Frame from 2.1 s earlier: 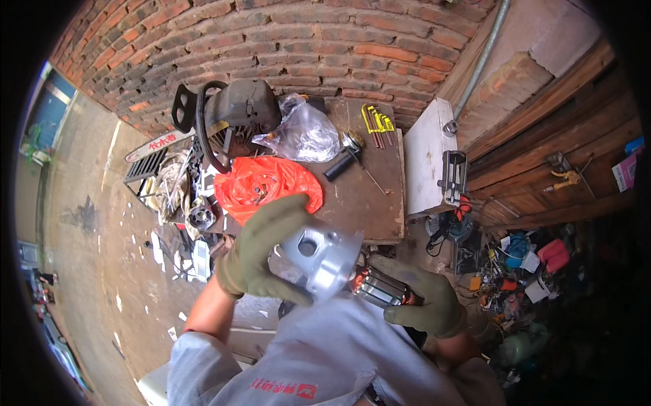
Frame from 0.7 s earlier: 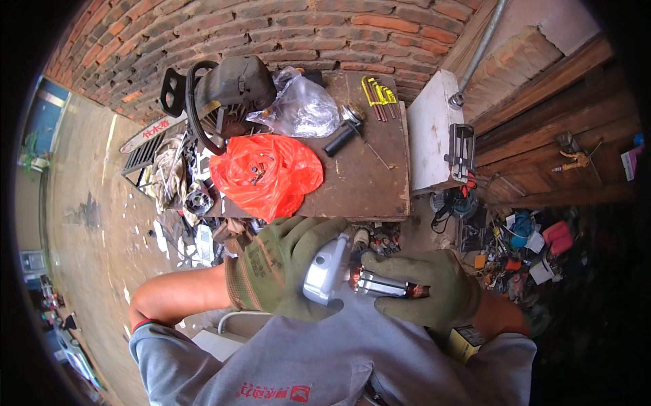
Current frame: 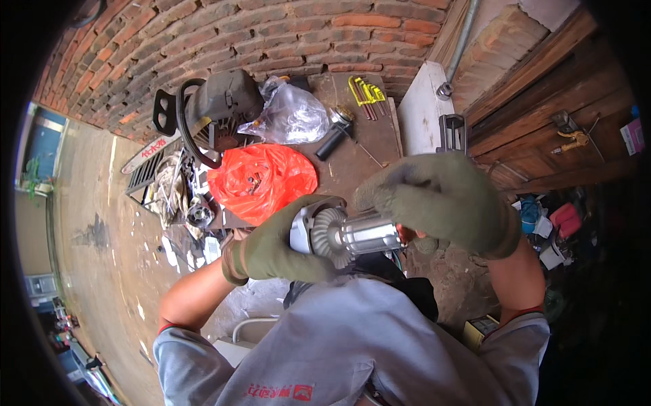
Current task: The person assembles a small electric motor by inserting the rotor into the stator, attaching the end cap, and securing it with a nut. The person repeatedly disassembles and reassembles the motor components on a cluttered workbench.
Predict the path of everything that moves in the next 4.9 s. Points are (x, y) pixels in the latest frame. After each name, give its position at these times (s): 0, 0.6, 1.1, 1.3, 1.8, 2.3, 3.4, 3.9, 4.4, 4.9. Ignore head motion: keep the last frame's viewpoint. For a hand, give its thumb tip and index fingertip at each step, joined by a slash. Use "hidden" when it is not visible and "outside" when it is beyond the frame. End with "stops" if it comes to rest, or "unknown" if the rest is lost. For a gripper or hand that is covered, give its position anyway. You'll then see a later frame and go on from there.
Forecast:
silver metal gear housing: (308, 228) (323, 258) (324, 239) (265, 182) (287, 170) (303, 173) (316, 204) (340, 213) (340, 201) (337, 203)
motor rotor with white fan: (366, 234) (367, 198) (356, 212) (346, 198) (295, 90) (308, 42) (376, 218) (368, 220) (354, 206) (355, 209)
left hand: (330, 279)/(338, 209) (287, 210)/(368, 210) (290, 244)/(336, 176) (299, 241)/(291, 125) (173, 141)/(281, 84) (173, 122)/(309, 72) (343, 239)/(328, 159) (349, 233)/(350, 175) (346, 219)/(342, 177) (345, 221)/(338, 178)
right hand: (379, 216)/(363, 208) (371, 140)/(348, 126) (335, 186)/(326, 152) (341, 135)/(341, 111) outside outside (402, 238)/(388, 190) (351, 248)/(355, 193) (343, 222)/(351, 184) (344, 225)/(348, 183)

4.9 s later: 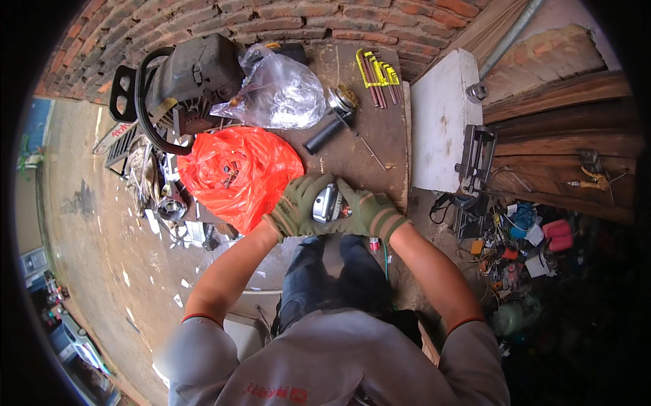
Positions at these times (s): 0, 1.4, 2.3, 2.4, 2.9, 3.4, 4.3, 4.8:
silver metal gear housing: (325, 203) (334, 201) (342, 209) (343, 211) (339, 215) (346, 224) (339, 222) (331, 220)
motor rotor with white fan: (346, 210) (363, 209) (377, 213) (379, 216) (399, 222) (388, 229) (391, 232) (387, 226)
left hand: (333, 224)/(329, 174) (343, 232)/(329, 171) (358, 242)/(343, 173) (360, 245)/(344, 174) (360, 242)/(342, 173) (373, 257)/(353, 182) (360, 252)/(344, 177) (339, 239)/(334, 180)
right hand: (331, 228)/(340, 177) (345, 235)/(362, 175) (361, 240)/(372, 174) (365, 241)/(375, 176) (383, 257)/(391, 181) (366, 259)/(384, 178) (370, 267)/(394, 182) (363, 264)/(377, 182)

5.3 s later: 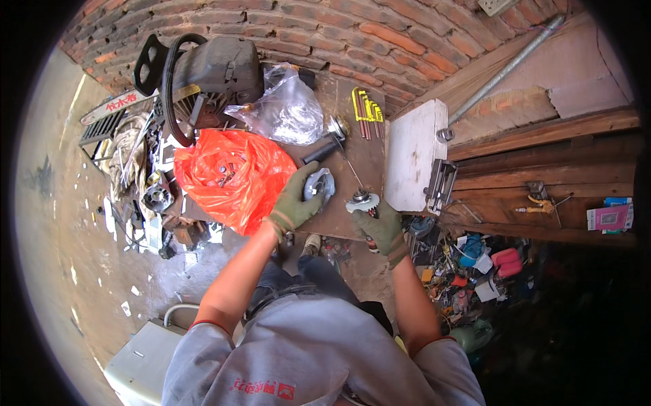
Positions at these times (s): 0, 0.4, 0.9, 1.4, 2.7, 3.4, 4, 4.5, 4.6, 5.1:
silver metal gear housing: (319, 187) (319, 198) (313, 199) stops
motor rotor with white fan: (367, 214) (363, 213) (370, 214) (324, 238) (312, 250) (320, 253) (323, 260) (323, 264) (323, 264) (323, 269)
left hand: (322, 200)/(314, 166) (327, 216)/(309, 179) (330, 230)/(310, 190) (342, 241)/(340, 238) (328, 251)/(331, 245) (339, 252)/(336, 258) (343, 265)/(342, 265) (342, 274)/(342, 266) (340, 274)/(342, 265) (341, 276)/(343, 273)
right hand: (352, 215)/(355, 196) (349, 219)/(355, 196) (353, 218)/(356, 200) (361, 184)/(366, 177) (364, 211)/(361, 201) (353, 245)/(347, 229) (352, 252)/(352, 236) (353, 250)/(351, 243) (353, 251)/(351, 244) (351, 257)/(350, 249)

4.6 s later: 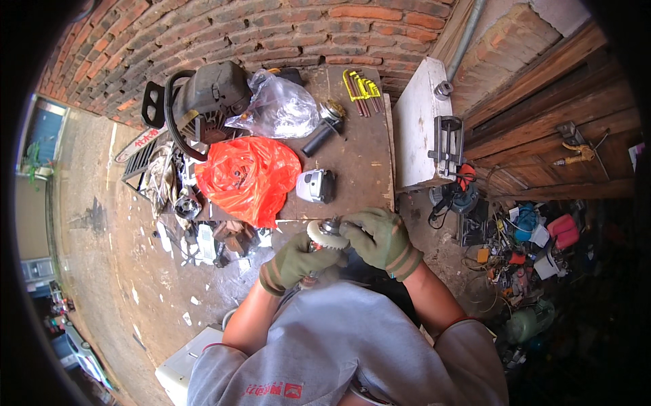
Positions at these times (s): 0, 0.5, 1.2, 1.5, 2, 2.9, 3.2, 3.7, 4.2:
motor rotor with white fan: (318, 245) (318, 250) (324, 249) (326, 251) (359, 210) (347, 173) stops
black rubber O-ring: hidden hidden hidden hidden (403, 183) (394, 187) (382, 191) (358, 197) hidden
left hand: (336, 254)/(342, 246) (336, 255)/(344, 253) (342, 257)/(348, 258) (340, 262)/(346, 261) (372, 219)/(369, 200) (346, 206)/(326, 162) (325, 203)/(324, 164) (325, 215)/(305, 173) (331, 223)/(312, 180)
right hand: (345, 229)/(345, 222) (348, 236)/(347, 228) (350, 241)/(352, 227) (353, 237)/(349, 228) (405, 187)/(400, 185) (399, 188)/(392, 187) (383, 192)/(381, 200) (357, 201)/(355, 196) (330, 209)/(337, 200)

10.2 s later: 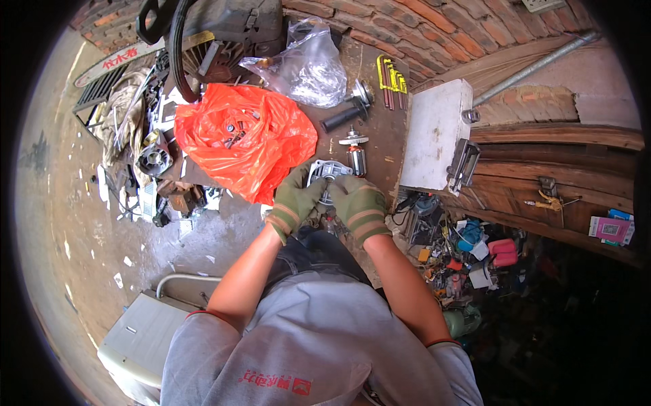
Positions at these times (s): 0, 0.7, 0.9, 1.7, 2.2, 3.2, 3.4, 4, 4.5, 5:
silver metal gear housing: (329, 179) (332, 184) (333, 182) (332, 182) (330, 182) (321, 186) (317, 182) (325, 187) (322, 195) (301, 198)
left hand: (325, 179)/(323, 167) (331, 184)/(324, 165) (332, 183)/(325, 165) (330, 184)/(325, 167) (330, 188)/(319, 163) (318, 173)/(317, 166) (315, 174)/(315, 166) (334, 216)/(316, 164) (309, 198)/(313, 167) (265, 178)/(314, 181)
right hand: (331, 188)/(336, 184) (342, 189)/(347, 183) (342, 189)/(347, 184) (341, 187)/(345, 183) (340, 185)/(344, 184) (340, 172)/(340, 183) (370, 162)/(365, 167) (363, 169)/(360, 157) (337, 179)/(327, 165) (367, 153)/(365, 138)

